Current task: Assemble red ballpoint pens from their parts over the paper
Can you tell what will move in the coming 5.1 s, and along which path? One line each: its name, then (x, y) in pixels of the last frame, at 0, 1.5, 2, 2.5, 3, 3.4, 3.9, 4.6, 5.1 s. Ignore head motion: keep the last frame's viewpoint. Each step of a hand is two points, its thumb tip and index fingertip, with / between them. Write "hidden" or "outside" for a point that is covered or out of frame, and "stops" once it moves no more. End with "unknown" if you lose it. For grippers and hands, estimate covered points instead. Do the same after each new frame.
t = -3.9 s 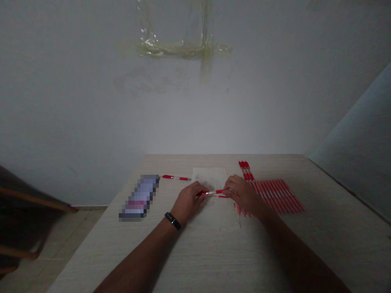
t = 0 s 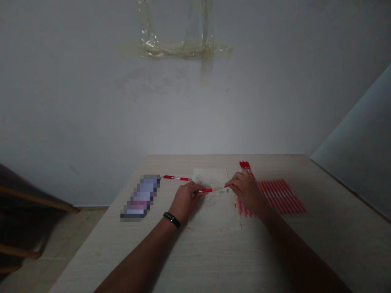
red ballpoint pen: (199, 192) (204, 195) (204, 196) (204, 196) (203, 195) (204, 195) (204, 196) stops
left hand: (202, 193)/(206, 191) (208, 196)/(210, 195) (209, 198)/(211, 197) (209, 198)/(211, 196) (206, 197)/(208, 195) (205, 197)/(206, 197) (206, 198)/(206, 198) (207, 199)/(209, 201) (208, 200)/(210, 201)
right hand: (229, 186)/(226, 187) (220, 195)/(219, 188) (221, 194)/(222, 195) (222, 195)/(222, 195) (226, 196)/(223, 193) (225, 196)/(225, 196) (224, 193)/(224, 193) (223, 196)/(223, 195) (222, 198)/(223, 197)

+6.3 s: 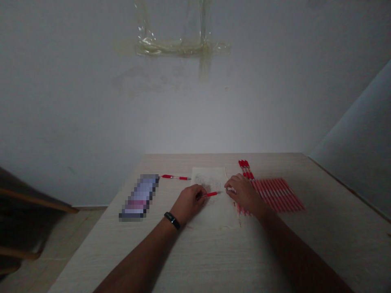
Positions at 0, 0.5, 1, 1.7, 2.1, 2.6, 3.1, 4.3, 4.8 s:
small silver pen tip: (229, 189) (221, 189) (220, 191) hidden hidden hidden hidden hidden hidden
left hand: (205, 198)/(206, 199) (205, 197)/(205, 197) (207, 197)/(207, 198) (208, 196)/(208, 197) (209, 197)/(208, 198) (209, 198)/(208, 198) (210, 197)/(208, 198) (208, 191)/(202, 190) (209, 195)/(202, 194)
right hand: (228, 191)/(226, 190) (224, 190)/(224, 190) (222, 192)/(222, 191) (221, 191)/(221, 191) (219, 193)/(220, 193) (219, 193)/(221, 194) (220, 189)/(223, 199) (221, 192)/(220, 188) (218, 198)/(218, 197)

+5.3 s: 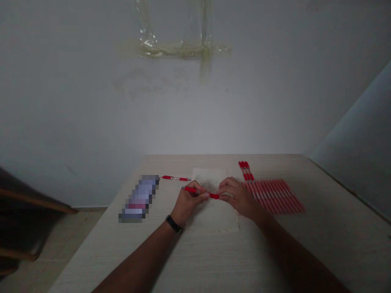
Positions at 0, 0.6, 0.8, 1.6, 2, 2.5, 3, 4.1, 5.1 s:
red ballpoint pen: (203, 193) (201, 190) (203, 191) (226, 186) (225, 188) (223, 190) (229, 183) (213, 191) (204, 185)
left hand: (210, 195)/(202, 194) (209, 192)/(202, 193) (210, 193)/(204, 190) (213, 206)/(215, 194) (209, 213)/(212, 196) (209, 213)/(212, 197) (208, 213)/(212, 197) (212, 193)/(215, 195) (202, 184)/(207, 184)
right hand: (219, 198)/(217, 197) (217, 200)/(216, 196) (217, 197)/(218, 195) (225, 185)/(223, 189) (223, 188)/(222, 192) (222, 189)/(221, 194) (227, 183)/(229, 182) (218, 192)/(220, 191) (225, 189)/(223, 188)

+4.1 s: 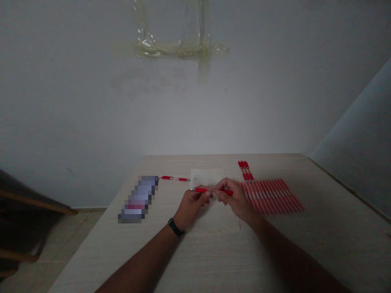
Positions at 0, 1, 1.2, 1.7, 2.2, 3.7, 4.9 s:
red ballpoint pen: (212, 191) (202, 185) (204, 186) (204, 187) (205, 186) (204, 191) (251, 170)
left hand: (211, 193)/(214, 195) (201, 184)/(206, 185) (202, 184)/(207, 185) (202, 185)/(208, 184) (203, 186)/(208, 185) (211, 197)/(210, 194) (206, 198)/(208, 195)
right hand: (217, 192)/(219, 192) (224, 189)/(222, 189) (224, 189)/(223, 190) (224, 189)/(221, 189) (223, 192)/(220, 189) (215, 200)/(212, 197) (258, 177)/(258, 179)

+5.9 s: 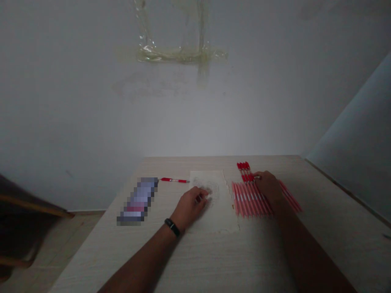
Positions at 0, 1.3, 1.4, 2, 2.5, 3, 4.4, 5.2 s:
red ballpoint pen: (174, 180) (173, 181) (173, 185) (174, 187) (196, 199) (198, 196) stops
left hand: (207, 200)/(208, 197) (178, 190)/(183, 181) (176, 189)/(181, 181) (181, 191)/(183, 188) (196, 190)/(194, 187) (206, 197)/(211, 196) (208, 198)/(212, 198) (204, 196)/(209, 198)
right hand: (253, 174)/(254, 170) (228, 188)/(226, 189) (228, 189)/(226, 189) (226, 192)/(224, 193) (218, 198)/(217, 200) (216, 197)/(216, 199) (216, 198)/(215, 195) (220, 195)/(219, 193)

